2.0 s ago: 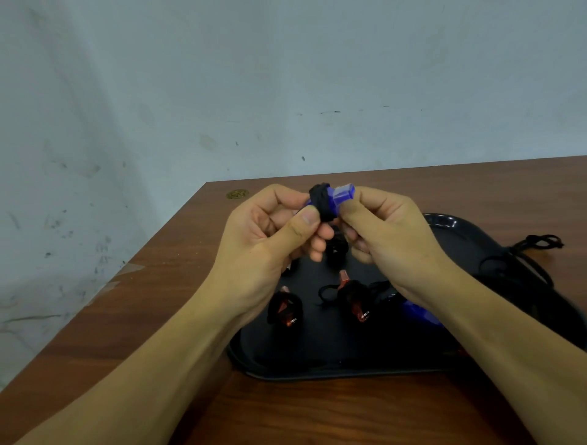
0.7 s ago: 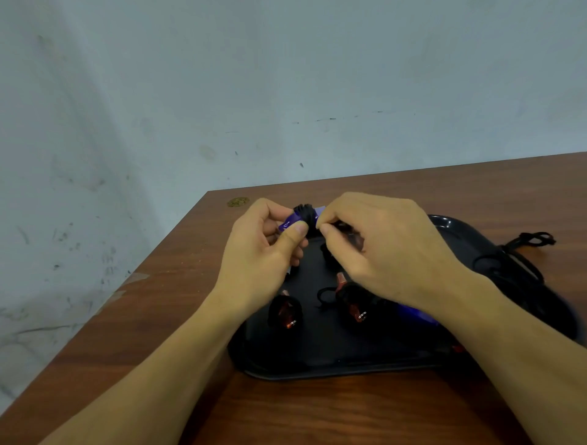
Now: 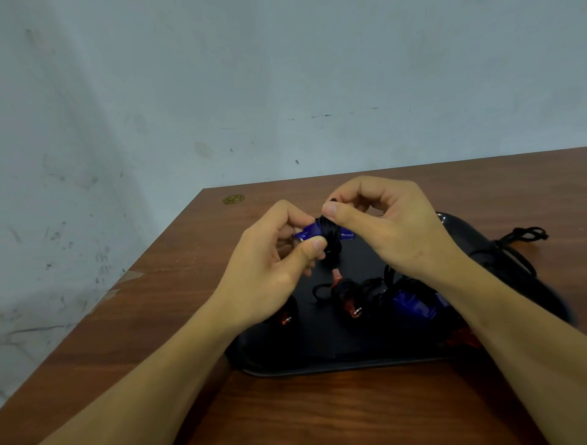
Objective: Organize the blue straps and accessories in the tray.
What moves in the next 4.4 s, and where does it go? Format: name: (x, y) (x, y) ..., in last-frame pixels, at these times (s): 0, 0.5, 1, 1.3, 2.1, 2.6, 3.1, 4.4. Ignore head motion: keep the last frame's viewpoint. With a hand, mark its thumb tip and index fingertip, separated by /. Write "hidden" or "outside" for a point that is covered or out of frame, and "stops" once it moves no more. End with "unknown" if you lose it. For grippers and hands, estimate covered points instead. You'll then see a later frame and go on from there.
blue whistle with black lanyard: (324, 232) (315, 226) (319, 223) (320, 226) (313, 216) (309, 208) (294, 215) (307, 220)
left hand: (317, 241)/(315, 234) (325, 224)/(307, 225) (323, 222)/(327, 217) (315, 221)/(324, 220) (294, 208)/(309, 207) (295, 203)/(317, 211) (291, 205)/(307, 226) (290, 218)/(322, 203)
right hand: (325, 207)/(326, 213) (317, 200)/(320, 208) (319, 197)/(318, 209) (315, 198)/(315, 217) (319, 197)/(321, 217) (327, 186)/(317, 202) (320, 217)/(326, 230) (332, 209)/(332, 203)

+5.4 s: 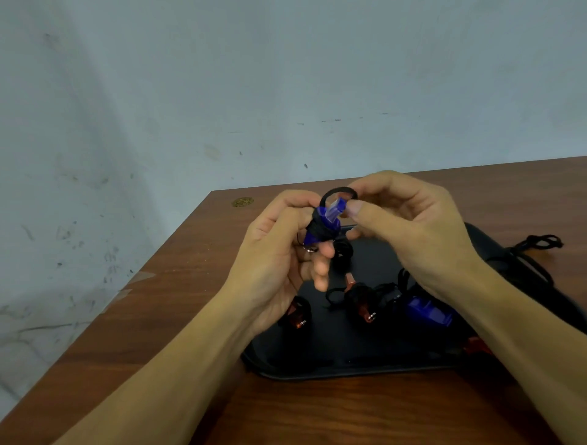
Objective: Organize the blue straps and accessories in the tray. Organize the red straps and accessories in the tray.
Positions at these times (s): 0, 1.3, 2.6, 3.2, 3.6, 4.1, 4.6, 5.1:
blue whistle with black lanyard: (325, 222) (321, 195) (332, 182) (364, 254) (362, 254) (370, 253) stops
red whistle with black lanyard: (477, 346) (477, 346) (477, 346) (477, 346) (477, 346) (510, 336) (454, 261) (448, 172)
left hand: (316, 213)/(329, 208) (322, 203)/(310, 184) (348, 187)/(347, 176) (371, 257)/(387, 239) (364, 266)/(381, 230) (394, 262)/(399, 243) (474, 251)/(449, 245) (453, 140)/(450, 166)
right hand: (342, 210)/(346, 195) (339, 203)/(335, 189) (380, 297)/(365, 271) (421, 261)/(416, 249) (422, 260)/(417, 262) (477, 345)/(476, 327) (471, 271)/(476, 269) (455, 185)/(460, 140)

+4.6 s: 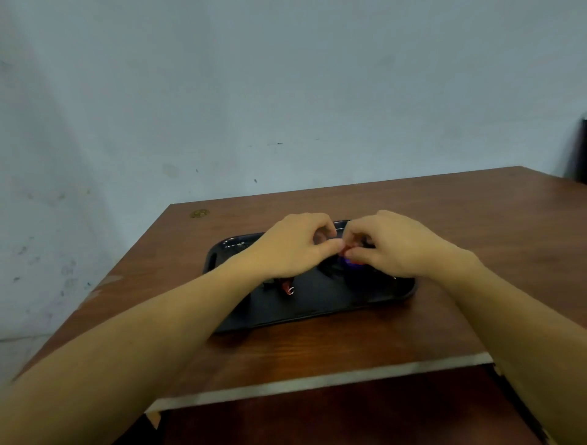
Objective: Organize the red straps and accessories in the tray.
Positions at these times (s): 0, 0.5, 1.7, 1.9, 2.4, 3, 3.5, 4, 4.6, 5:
red whistle with black lanyard: (349, 250) (336, 190) (259, 108) (273, 106) (281, 162) (268, 195) (264, 219) (270, 230) (288, 235) (283, 224)
left hand: (342, 239)/(334, 237) (324, 174)/(328, 188) (236, 90)/(247, 103) (253, 95)/(265, 103) (263, 163)/(270, 175) (249, 200)/(254, 217) (252, 220)/(247, 227) (256, 229)/(255, 234) (263, 232)/(269, 236) (260, 225)/(265, 229)
right hand: (345, 253)/(347, 251) (323, 201)/(329, 173) (402, 175)/(414, 166) (402, 199)/(400, 177) (288, 152)/(271, 157) (267, 205)/(259, 208) (263, 227)/(262, 229) (269, 225)/(266, 220) (274, 219)/(276, 226) (275, 200)/(270, 216)

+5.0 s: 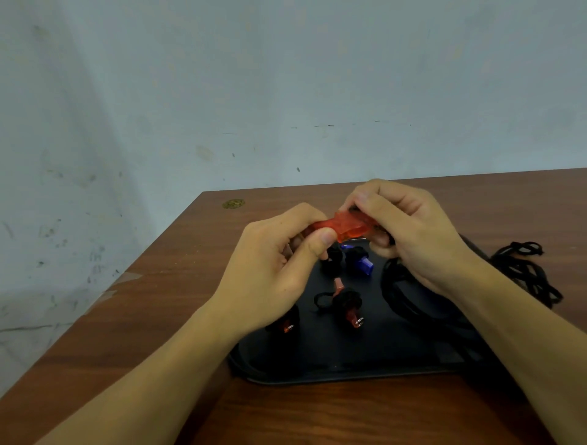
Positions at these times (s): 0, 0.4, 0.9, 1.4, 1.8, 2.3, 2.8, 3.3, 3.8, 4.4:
red whistle with black lanyard: (347, 225) (334, 202) (334, 220) (319, 198) (298, 195) (359, 236) (346, 228) (359, 225) (302, 188) (341, 223)
left hand: (327, 227)/(332, 234) (317, 210)/(330, 222) (337, 232)/(344, 167) (317, 211)/(326, 168) (293, 203)/(307, 174) (340, 241)/(364, 215) (336, 235)/(344, 210) (346, 236)/(347, 231) (295, 202)/(296, 196) (325, 231)/(333, 214)
right hand: (355, 190)/(342, 214) (346, 196)/(321, 206) (347, 198)/(323, 221) (345, 200)/(322, 185) (334, 223)/(326, 230) (356, 183)/(365, 214) (344, 183)/(340, 209) (320, 190)/(342, 216) (330, 216)/(327, 229) (327, 191)/(351, 216)

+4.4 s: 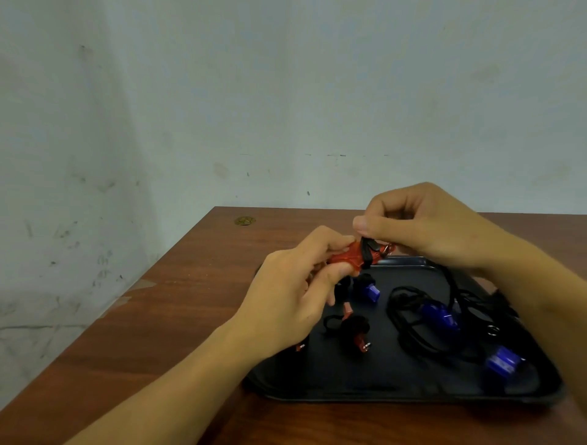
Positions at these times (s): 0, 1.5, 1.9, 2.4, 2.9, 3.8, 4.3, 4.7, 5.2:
red whistle with black lanyard: (360, 253) (332, 248) (361, 266) (341, 234) (320, 232) (372, 269) (334, 227) (320, 230) (319, 234)
left hand: (343, 259)/(351, 244) (326, 253)/(330, 243) (342, 269)/(355, 258) (328, 247)/(331, 234) (309, 241)/(317, 233) (353, 276)/(362, 265) (324, 244)/(327, 234) (308, 240)/(313, 235) (306, 242)/(311, 239)
right hand: (350, 224)/(369, 247) (352, 241)/(349, 252) (368, 229)/(367, 252) (350, 238)/(340, 272) (343, 254)/(334, 274) (368, 227)/(388, 264) (344, 247)/(344, 283) (342, 248)/(347, 273) (335, 254)/(334, 260)

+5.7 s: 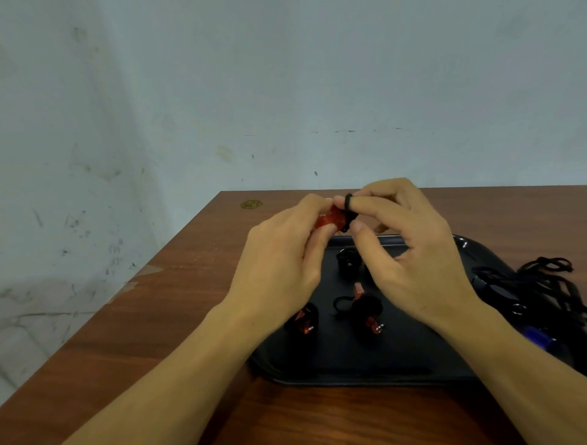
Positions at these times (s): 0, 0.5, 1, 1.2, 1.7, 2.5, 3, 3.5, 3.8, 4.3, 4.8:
red whistle with black lanyard: (338, 218) (334, 215) (326, 214) (327, 217) (343, 221) (328, 227) (324, 227) (320, 227) (316, 228) (300, 225) (312, 233)
left hand: (330, 226)/(335, 207) (346, 220)/(349, 185) (333, 217)/(351, 222) (331, 215)/(344, 240) (346, 225)/(356, 236) (325, 207)/(344, 190) (329, 203)/(355, 194) (332, 199)/(360, 198) (332, 203)/(355, 213) (314, 192)/(340, 196) (330, 203)/(350, 209)
right hand: (356, 223)/(344, 199) (343, 225)/(334, 204) (345, 226)/(332, 206) (343, 228)/(328, 215) (348, 219)/(340, 220) (348, 221)/(349, 207) (346, 220)/(336, 202) (335, 225)/(318, 217) (331, 230)/(319, 222) (340, 224)/(340, 233) (331, 223)/(327, 218)

